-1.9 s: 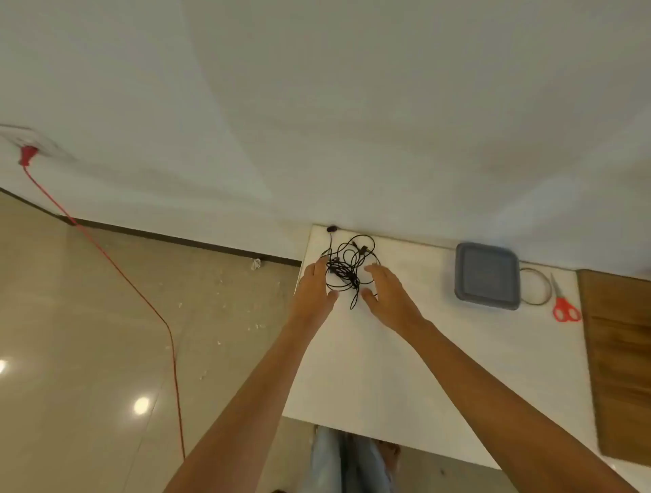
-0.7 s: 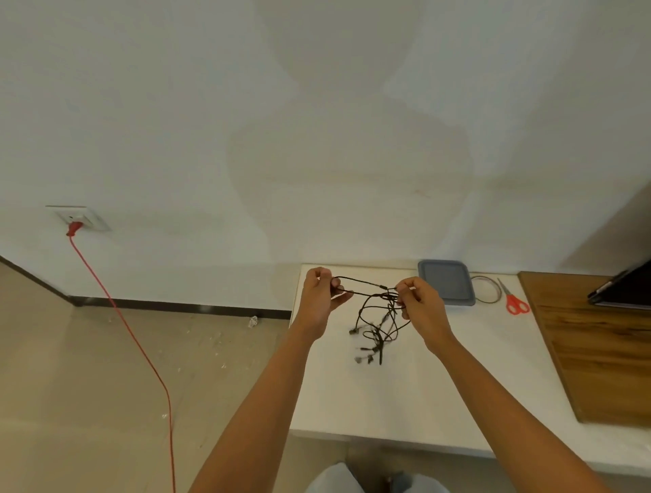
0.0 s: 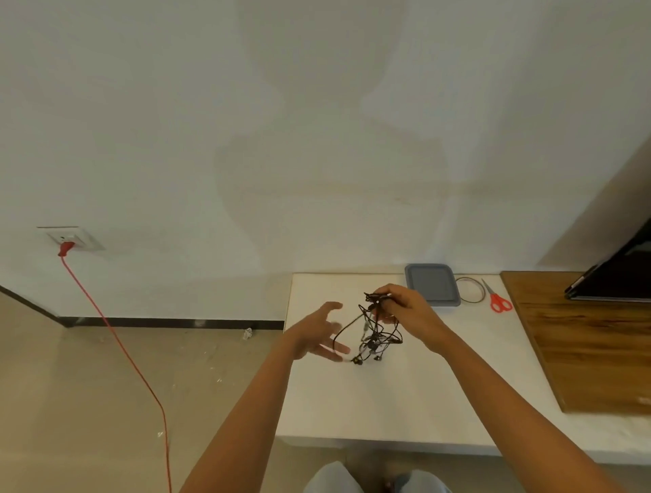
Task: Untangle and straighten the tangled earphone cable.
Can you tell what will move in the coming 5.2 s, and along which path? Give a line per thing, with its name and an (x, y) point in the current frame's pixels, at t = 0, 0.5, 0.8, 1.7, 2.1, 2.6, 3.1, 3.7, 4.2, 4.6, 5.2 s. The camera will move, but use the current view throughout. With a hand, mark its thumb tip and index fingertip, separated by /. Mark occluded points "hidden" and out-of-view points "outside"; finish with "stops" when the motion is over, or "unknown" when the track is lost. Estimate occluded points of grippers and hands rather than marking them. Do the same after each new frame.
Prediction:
black earphones with black earbuds: (372, 325) (360, 300) (337, 288) (334, 311) (338, 338) (316, 306) (340, 269) (359, 229) (364, 215) (344, 237) (371, 252)
black earphones with silver earbuds: (377, 336) (371, 324) (364, 321) (383, 320) (430, 330) (423, 308) (378, 342) (370, 362) (393, 373) (393, 373) (388, 369)
left hand: (349, 326)/(349, 310) (353, 283)/(360, 289) (326, 269)/(329, 270) (331, 321)/(324, 315) (296, 336)/(306, 337) (281, 306)/(286, 304) (310, 232)/(314, 239) (293, 157)/(300, 158) (301, 127)/(305, 128) (294, 145)/(306, 148) (399, 227)/(368, 223)
right hand: (384, 300)/(370, 297) (387, 331)/(378, 304) (385, 333)/(385, 336) (455, 283)/(452, 283) (532, 238)/(529, 236) (537, 270)/(534, 262) (388, 321)/(399, 297) (378, 354)/(382, 357) (378, 348)/(390, 328) (351, 313)/(345, 319) (371, 241)/(365, 240)

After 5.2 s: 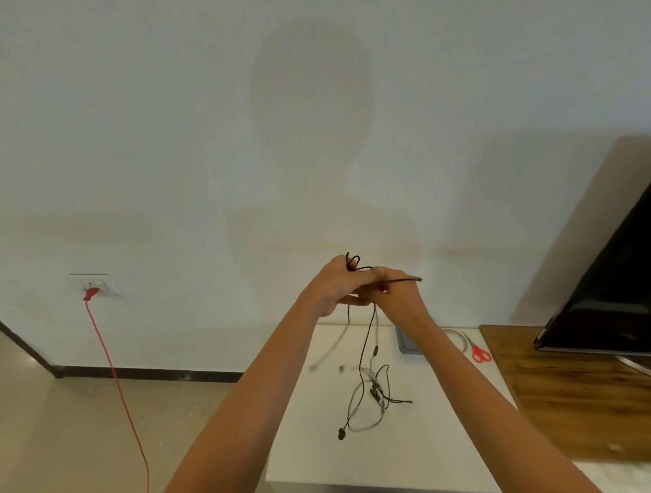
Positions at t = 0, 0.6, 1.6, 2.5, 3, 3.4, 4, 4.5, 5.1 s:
black earphones with black earbuds: (364, 295) (358, 265) (329, 338) (329, 340) (323, 337) (315, 333) (334, 344) (355, 370) (378, 399)
black earphones with silver earbuds: (378, 394) (379, 401) (389, 410) (380, 400) (378, 396) (378, 412) (383, 415) stops
left hand: (384, 276)/(361, 273) (335, 233)/(331, 231) (357, 308)/(347, 305) (345, 329)/(347, 336) (324, 317)/(323, 323) (326, 312)/(327, 318) (335, 299)/(336, 320) (320, 319)/(328, 319) (364, 346)/(362, 348)
right hand: (364, 287)/(360, 286) (367, 366)/(363, 369) (378, 352)/(373, 347) (372, 348)/(371, 347) (375, 364)/(374, 365) (386, 376)/(388, 377) (390, 344)/(381, 345) (451, 409)/(450, 408) (431, 385)/(436, 370)

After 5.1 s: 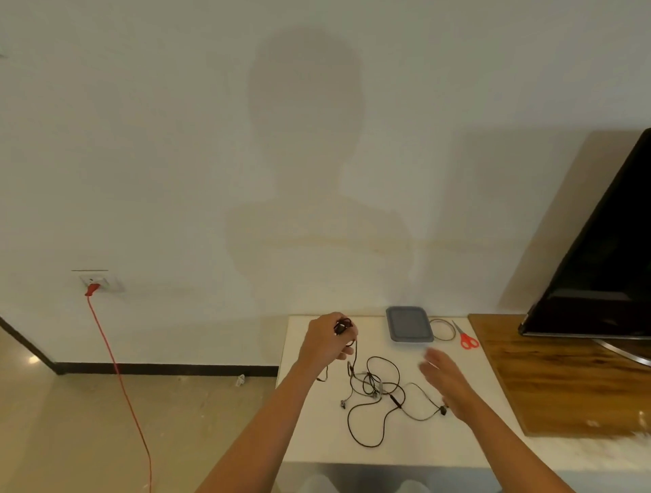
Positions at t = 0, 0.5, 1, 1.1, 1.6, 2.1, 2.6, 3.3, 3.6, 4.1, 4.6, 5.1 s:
black earphones with black earbuds: (366, 376) (386, 315) (368, 352) (337, 381) (401, 325) (393, 329) (369, 310) (382, 318) (365, 297) (358, 299) (369, 330) (349, 288)
left hand: (353, 329)/(352, 330) (325, 318)/(321, 324) (315, 308)/(315, 323) (336, 304)/(334, 320) (298, 303)/(297, 326) (274, 282)/(276, 300) (217, 260)/(205, 244) (317, 288)/(317, 306) (249, 275)/(247, 278) (230, 256)/(238, 248) (353, 278)/(365, 298) (306, 262)/(317, 268)
right hand: (418, 366)/(423, 353) (432, 310)/(425, 311) (429, 315)/(428, 299) (377, 313)/(373, 298) (391, 288)/(384, 298) (390, 318)/(388, 319) (397, 314)/(393, 318) (380, 298)/(378, 312) (407, 304)/(402, 313) (408, 309)/(407, 320) (357, 288)/(364, 303) (362, 298)/(361, 302)

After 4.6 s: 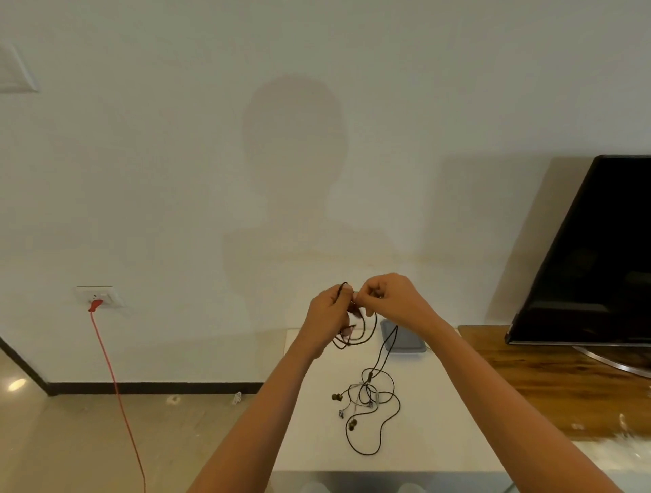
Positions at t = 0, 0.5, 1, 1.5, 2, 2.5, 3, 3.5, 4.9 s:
black earphones with black earbuds: (364, 330) (346, 294) (337, 281) (307, 270) (286, 253) (278, 255) (277, 268) (276, 275) (305, 285)
left hand: (349, 285)/(361, 303) (307, 271)/(317, 276) (290, 253)/(300, 256) (257, 214)/(269, 215) (224, 205)/(236, 206) (210, 214)/(216, 217) (200, 236)/(209, 236) (193, 249)/(203, 247) (291, 231)/(279, 240)
right hand: (353, 293)/(359, 307) (358, 302)/(357, 306) (362, 292)/(362, 299) (352, 347)/(357, 376) (380, 343)/(372, 347) (410, 326)/(415, 310) (414, 324)/(421, 325) (408, 325)/(412, 310) (341, 362)/(342, 377)

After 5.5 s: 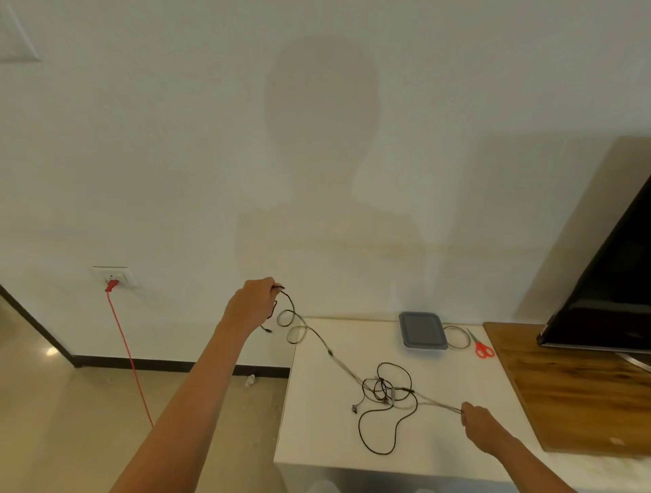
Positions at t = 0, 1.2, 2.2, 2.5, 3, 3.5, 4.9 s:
black earphones with black earbuds: (332, 355) (350, 369) (346, 372) (370, 328) (340, 321) (359, 339) (350, 337)
left hand: (275, 284)/(271, 296) (367, 302)/(357, 323) (309, 273)/(312, 291) (328, 304)/(338, 321) (344, 297)/(346, 310) (360, 326)/(370, 347) (358, 308)/(364, 327)
right hand: (468, 418)/(465, 423) (354, 333)/(349, 318) (356, 391)/(353, 414) (393, 325)/(392, 342) (365, 322)/(356, 333) (365, 280)/(361, 293) (373, 347)/(384, 382)

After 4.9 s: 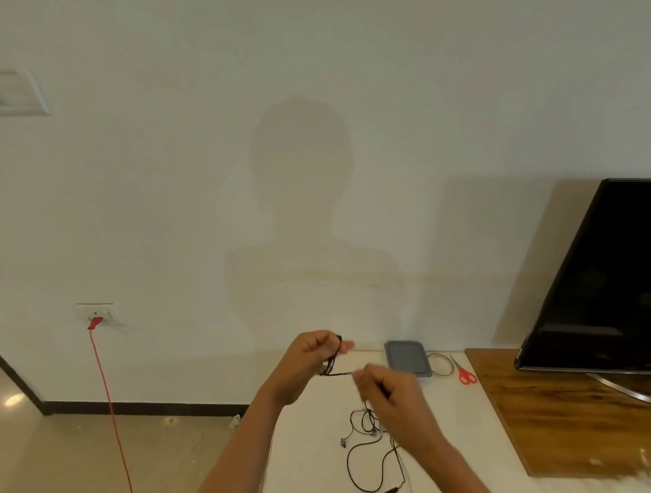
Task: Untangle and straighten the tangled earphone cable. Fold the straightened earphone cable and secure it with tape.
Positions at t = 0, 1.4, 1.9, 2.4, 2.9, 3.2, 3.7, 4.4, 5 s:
black earphones with black earbuds: (334, 362) (337, 346) (345, 372) (336, 345) (347, 378) (358, 382) (358, 400) (360, 391) (365, 397)
left hand: (341, 334)/(347, 353) (332, 321)/(341, 333) (347, 353)/(354, 372) (326, 321)/(342, 330) (352, 346)/(364, 369) (353, 354)/(366, 371) (358, 376)/(364, 391) (350, 386)/(357, 388) (357, 390)/(363, 393)
right hand: (354, 371)/(365, 403) (339, 352)/(346, 372) (358, 377)/(357, 384) (355, 372)/(349, 394) (352, 361)/(348, 365) (356, 359)/(357, 356) (361, 375)/(359, 375) (423, 404)/(423, 392) (443, 394)/(440, 374)

